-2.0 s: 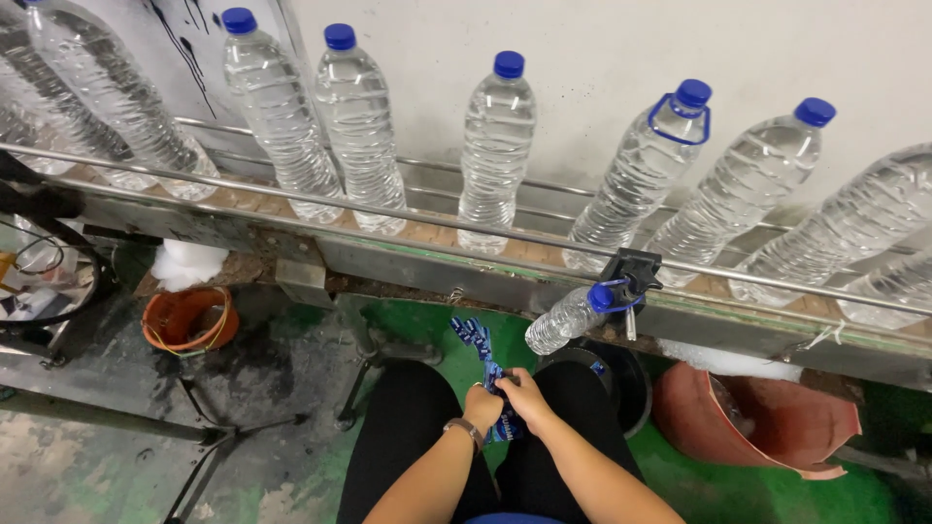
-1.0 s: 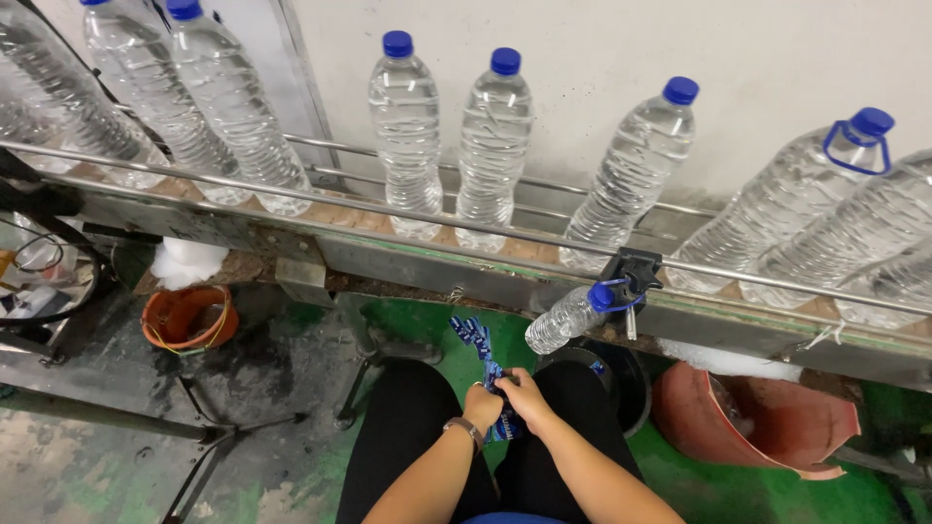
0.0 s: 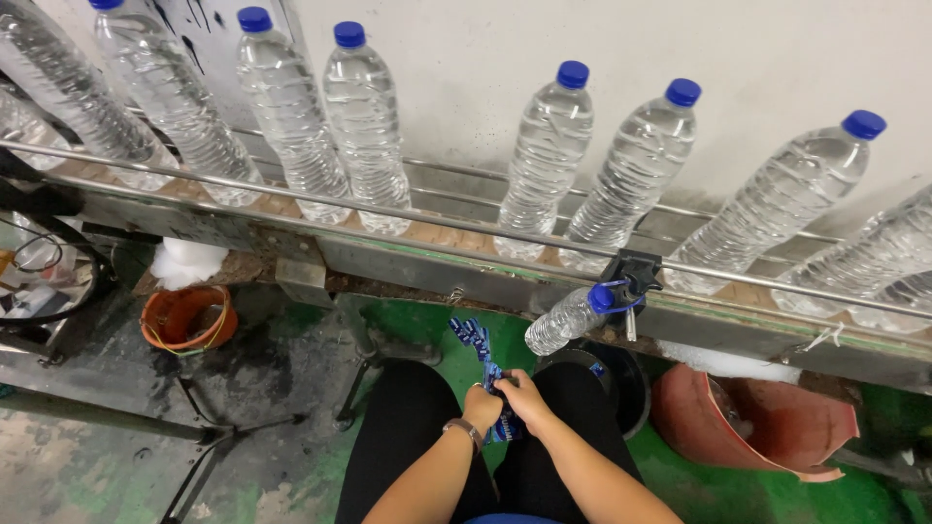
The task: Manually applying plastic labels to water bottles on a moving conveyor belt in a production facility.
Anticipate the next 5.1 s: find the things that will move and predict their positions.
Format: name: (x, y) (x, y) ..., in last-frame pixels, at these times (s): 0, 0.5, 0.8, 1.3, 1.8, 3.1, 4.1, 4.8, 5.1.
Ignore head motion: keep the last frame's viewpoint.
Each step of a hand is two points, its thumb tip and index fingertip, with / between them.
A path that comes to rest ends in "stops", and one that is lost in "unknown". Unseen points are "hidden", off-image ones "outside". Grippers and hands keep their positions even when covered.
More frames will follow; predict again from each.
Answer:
bunch of blue plastic labels: (499, 409) (499, 403) (496, 399) (500, 413) (504, 387) stops
blue Summit sleeve label: hidden hidden (498, 371) (507, 367) (636, 85) (811, 195) (811, 195) hidden hidden
blue Summit sleeve label: hidden hidden hidden hidden hidden (688, 33) (870, 197) stops
blue Summit sleeve label: hidden hidden hidden hidden hidden hidden (505, 369) (510, 62) (560, 145)
left hand: (495, 396)/(499, 396) (494, 398)/(499, 399) (505, 376)/(502, 387) (519, 373)/(522, 391) (516, 382)/(515, 385) (505, 379)/(513, 375) (501, 363)/(507, 367) (507, 373)/(507, 374) (509, 373)/(507, 375)
right hand: (495, 381)/(498, 375) (496, 376)/(500, 374) (502, 373)/(503, 373) (513, 377)/(512, 376) (608, 114)/(642, 68) (626, 96)/(654, 89) (502, 375)/(514, 370) (497, 108)/(527, 46) (526, 164)/(622, 108)

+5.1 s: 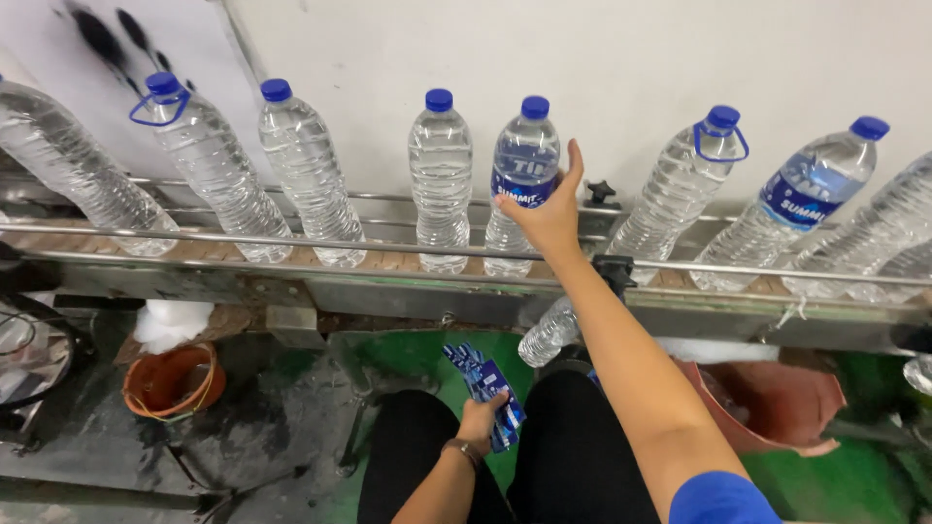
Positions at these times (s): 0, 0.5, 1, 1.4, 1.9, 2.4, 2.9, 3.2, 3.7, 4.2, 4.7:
blue Summit sleeve label: (526, 175) (708, 176) (708, 176) (708, 176) (708, 176) (708, 176) (708, 176) (708, 176) hidden hidden hidden
left hand: (507, 391)/(506, 394) (497, 406)/(499, 407) (496, 408)/(500, 408) (495, 413)/(498, 412) (497, 411)/(498, 409) (497, 410)/(498, 408) (496, 406)/(492, 406) (502, 408)/(488, 406) (500, 410)/(485, 409) (495, 411)/(481, 408) (502, 414)/(504, 420)
right hand: (498, 191)/(577, 133) (496, 391)/(517, 362) (490, 399)/(494, 388) (490, 400)/(492, 397) (490, 399)/(494, 393) (491, 400)/(492, 399) (494, 392)/(492, 374) (532, 310)/(532, 298) (553, 267)/(569, 254) (542, 273)/(567, 267) (545, 271)/(565, 264)

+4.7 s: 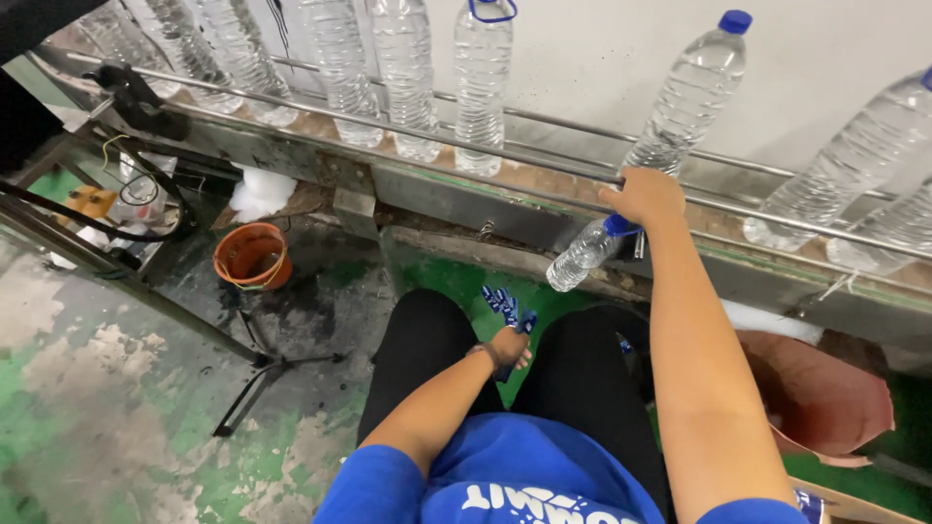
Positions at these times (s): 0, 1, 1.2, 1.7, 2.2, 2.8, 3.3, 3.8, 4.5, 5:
bunch of blue plastic labels: (518, 336) (533, 359) (536, 356) (537, 355) stops
left hand: (528, 339)/(529, 346) (535, 368)/(524, 356) (531, 367)/(524, 351) (532, 366)/(523, 347) (514, 366)/(524, 362) (513, 368)/(524, 364) (531, 363)/(524, 345) (531, 364)/(525, 346) (527, 364)/(528, 352) (516, 359)/(520, 362)
right hand: (599, 192)/(622, 193) (613, 185)/(628, 180) (615, 184)/(630, 180) stops

